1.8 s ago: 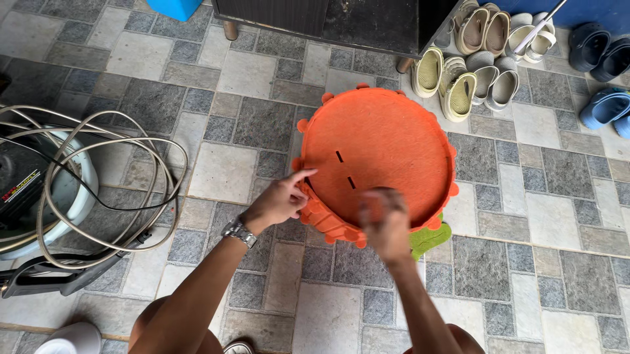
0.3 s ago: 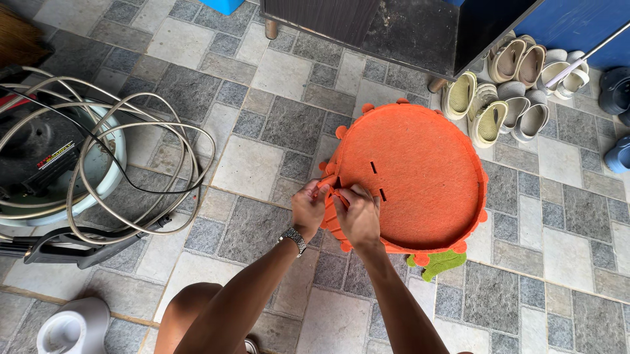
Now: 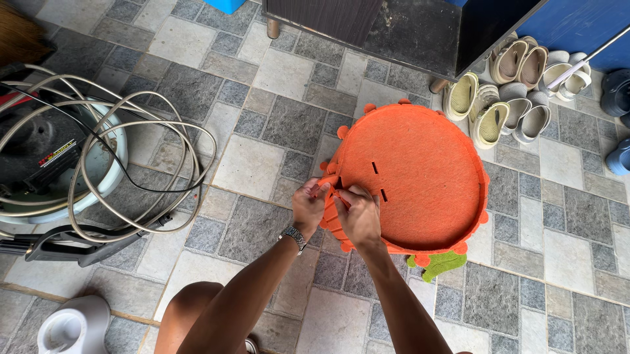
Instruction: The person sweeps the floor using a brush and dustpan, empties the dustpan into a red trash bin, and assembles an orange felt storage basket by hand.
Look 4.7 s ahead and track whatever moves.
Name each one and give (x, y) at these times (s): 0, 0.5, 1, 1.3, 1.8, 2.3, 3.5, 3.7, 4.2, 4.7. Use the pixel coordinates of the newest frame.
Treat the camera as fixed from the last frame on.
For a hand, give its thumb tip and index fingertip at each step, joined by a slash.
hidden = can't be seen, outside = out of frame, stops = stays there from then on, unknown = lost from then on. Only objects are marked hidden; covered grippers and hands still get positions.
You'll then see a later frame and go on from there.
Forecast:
orange felt storage basket: (407, 181) (408, 180) (407, 182) (407, 181) (405, 182) (404, 183) (411, 188) (412, 191) (409, 188) (394, 189)
left hand: (328, 184)/(328, 184) (334, 183)/(330, 180) (331, 180)/(331, 179) (331, 178)/(331, 179) (329, 178)/(323, 182) (329, 179)/(331, 178) (341, 206)/(338, 203) (330, 226)/(327, 209) (357, 205)/(351, 190) (378, 179)/(384, 164)
right hand: (336, 198)/(340, 192) (333, 192)/(339, 189) (334, 191)/(339, 191) (334, 193)/(339, 191) (335, 195)/(337, 193) (337, 199)/(339, 197) (337, 222)/(342, 208) (347, 220)/(349, 211) (368, 204)/(371, 195) (408, 187)/(418, 182)

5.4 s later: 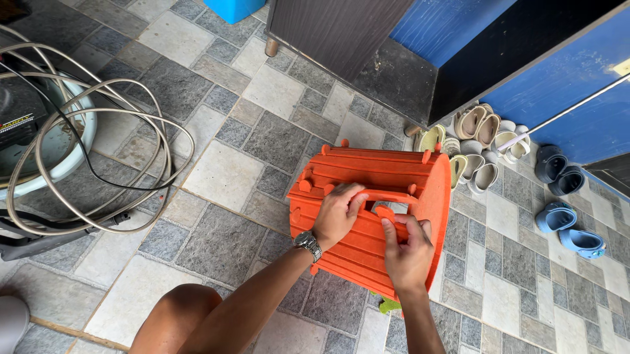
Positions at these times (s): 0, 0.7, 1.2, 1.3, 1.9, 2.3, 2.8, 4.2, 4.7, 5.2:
orange felt storage basket: (374, 218) (372, 219) (371, 219) (376, 219) (374, 217) (376, 216) (379, 209) (377, 204) (390, 201) (392, 200)
left hand: (364, 196)/(364, 188) (367, 195)/(363, 189) (374, 197)/(368, 194) (376, 199)/(372, 196) (376, 200)/(368, 196) (371, 197)/(367, 198) (373, 193)/(367, 196) (359, 191)/(358, 187) (352, 214)/(347, 186) (345, 203)/(353, 182)
right hand: (386, 221)/(395, 219) (382, 219)/(391, 218) (389, 224)/(398, 223) (392, 225)/(402, 223) (396, 221)/(407, 220) (394, 219)/(406, 218) (376, 223)/(384, 212) (353, 209)/(366, 199) (375, 199)/(390, 191) (354, 207)/(364, 199)

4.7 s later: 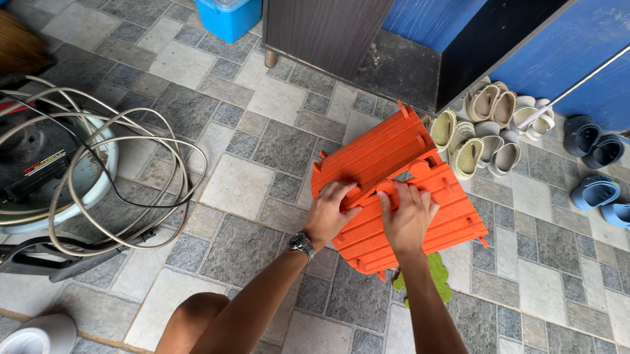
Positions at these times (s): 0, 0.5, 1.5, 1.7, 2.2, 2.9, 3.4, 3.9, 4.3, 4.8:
orange felt storage basket: (397, 193) (400, 192) (396, 189) (395, 188) (395, 187) (414, 187) (410, 188) (406, 187) stops
left hand: (361, 210)/(353, 183) (353, 201)/(358, 179) (356, 186)/(350, 185) (358, 185)/(351, 187) (354, 187)/(348, 191) (347, 205)/(347, 187) (341, 205)/(345, 192) (338, 197)/(339, 189) (339, 185)/(336, 183) (341, 186)/(339, 185)
right hand: (381, 193)/(395, 183) (362, 204)/(371, 194) (354, 203)/(360, 197) (355, 204)/(363, 197) (353, 211)/(361, 202) (371, 200)/(384, 188) (345, 210)/(356, 199) (342, 201)/(345, 203) (338, 198)/(341, 200) (339, 206)/(344, 206)

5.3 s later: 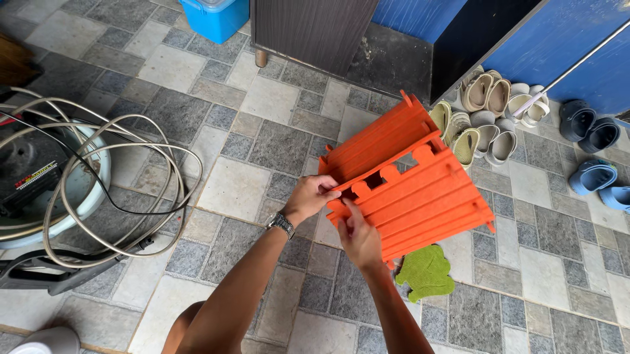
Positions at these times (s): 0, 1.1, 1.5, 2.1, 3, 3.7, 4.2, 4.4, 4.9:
orange felt storage basket: (406, 180) (379, 188) (382, 189) (378, 187) stops
left hand: (339, 193)/(337, 189) (345, 209)/(347, 185) (338, 239)/(338, 222) (335, 242)/(335, 230) (339, 240)/(333, 233) (342, 241)/(333, 235) (333, 243)/(332, 238) (332, 244)/(332, 240) (332, 241)/(328, 233)
right hand: (341, 219)/(349, 202) (346, 214)/(352, 198) (341, 240)/(346, 226) (342, 247)/(352, 234) (341, 246)/(348, 236) (344, 245)/(348, 238) (345, 247)/(349, 243) (346, 246)/(350, 244) (339, 246)/(343, 236)

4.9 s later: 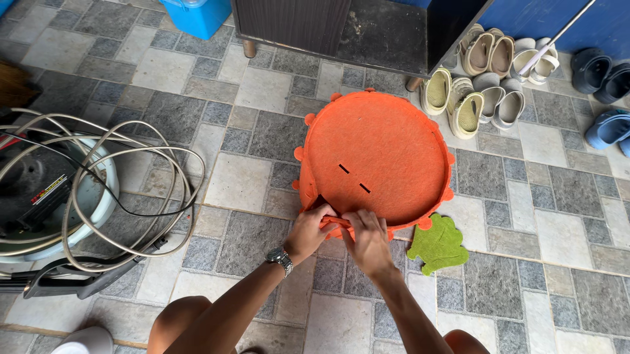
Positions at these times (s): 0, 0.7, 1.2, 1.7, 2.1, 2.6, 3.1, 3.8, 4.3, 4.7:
orange felt storage basket: (374, 164) (376, 164) (378, 164) (380, 166) (379, 166) (379, 165) (379, 161) (395, 170) (402, 173) (404, 174)
left hand: (337, 223)/(332, 216) (337, 229)/(340, 223) (352, 215)/(348, 221) (344, 218)/(346, 227) (350, 218)/(346, 222) (351, 211)/(344, 211) (358, 205)/(347, 213) (359, 202)/(354, 208) (366, 205)/(360, 212) (371, 213)/(364, 220)
right hand: (344, 228)/(347, 217) (347, 224)/(349, 223) (346, 235)/(353, 227) (353, 219)/(342, 235) (344, 222)/(342, 238) (358, 231)/(353, 253) (381, 215)/(371, 238) (382, 242)/(376, 243) (382, 236)/(381, 258) (396, 236)/(391, 252)

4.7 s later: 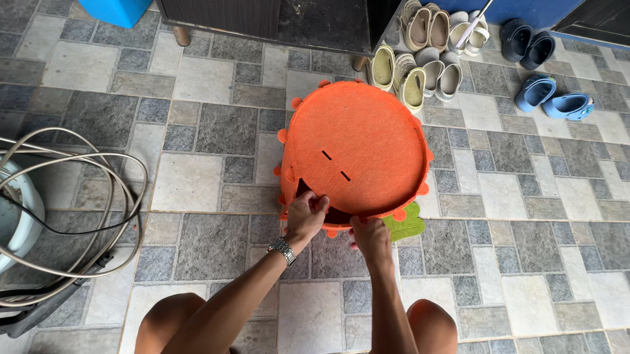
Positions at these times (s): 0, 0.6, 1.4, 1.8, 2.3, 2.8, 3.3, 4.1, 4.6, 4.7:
orange felt storage basket: (354, 156) (339, 154) (331, 149) (330, 151) (333, 150) (333, 153) (332, 153) (329, 141) stops
left hand: (327, 199)/(321, 207) (301, 188)/(297, 195) (326, 207)/(314, 207) (321, 202)/(310, 201) (328, 221)/(317, 207) (321, 221)/(315, 212) (321, 224)/(313, 217) (307, 203)/(301, 201) stops
right hand: (354, 218)/(351, 234) (330, 219)/(332, 236) (320, 214)/(318, 229) (318, 214)/(322, 233) (338, 220)/(341, 200) (332, 223)/(333, 208) (330, 220)/(333, 212) (314, 201)/(319, 200) stops

